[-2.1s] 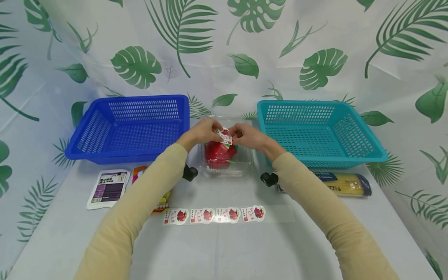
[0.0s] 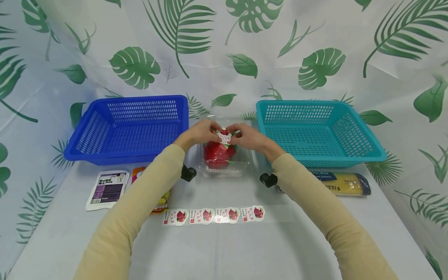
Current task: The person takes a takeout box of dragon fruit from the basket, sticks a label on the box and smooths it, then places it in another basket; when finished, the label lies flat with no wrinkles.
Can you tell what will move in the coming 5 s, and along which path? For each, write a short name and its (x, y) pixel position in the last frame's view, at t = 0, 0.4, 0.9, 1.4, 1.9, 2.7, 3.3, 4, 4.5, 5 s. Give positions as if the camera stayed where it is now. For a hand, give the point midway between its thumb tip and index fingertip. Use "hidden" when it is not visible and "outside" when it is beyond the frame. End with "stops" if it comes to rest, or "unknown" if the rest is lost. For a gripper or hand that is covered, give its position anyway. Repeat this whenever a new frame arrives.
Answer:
left hand: (230, 136) (229, 135) (229, 136) (231, 134) (229, 135) (217, 145) stops
right hand: (235, 136) (234, 136) (233, 137) (236, 133) (246, 132) (250, 140) stops

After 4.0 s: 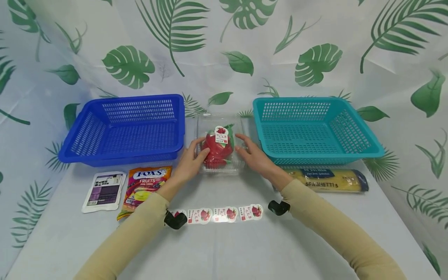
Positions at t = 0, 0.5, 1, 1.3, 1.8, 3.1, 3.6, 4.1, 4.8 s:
white dragon fruit label sticker: (221, 135) (221, 135) (221, 135) (221, 134) (223, 132) (268, 76) (264, 82) (277, 85) (307, 97)
clear takeout box of dragon fruit: (220, 146) (220, 146) (220, 146) (220, 145) (221, 143) (262, 88) (259, 92) (272, 94) (302, 109)
left hand: (215, 143) (214, 144) (213, 142) (213, 142) (213, 141) (253, 138) (273, 137) (276, 138) (277, 138)
right hand: (243, 140) (244, 141) (245, 138) (244, 138) (245, 138) (294, 85) (292, 89) (305, 92) (336, 100)

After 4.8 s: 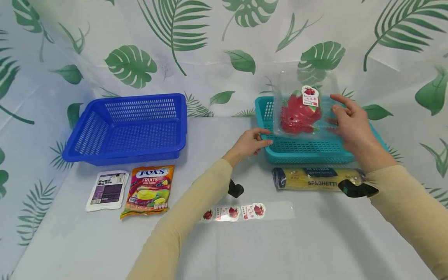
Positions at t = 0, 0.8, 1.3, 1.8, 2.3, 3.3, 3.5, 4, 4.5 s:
white dragon fruit label sticker: (310, 96) (314, 115) (309, 117) (308, 120) stops
clear takeout box of dragon fruit: (305, 107) (312, 125) (308, 127) (306, 128) stops
right hand: (339, 98) (343, 112) (336, 115) (331, 121) (332, 127) (335, 129) stops

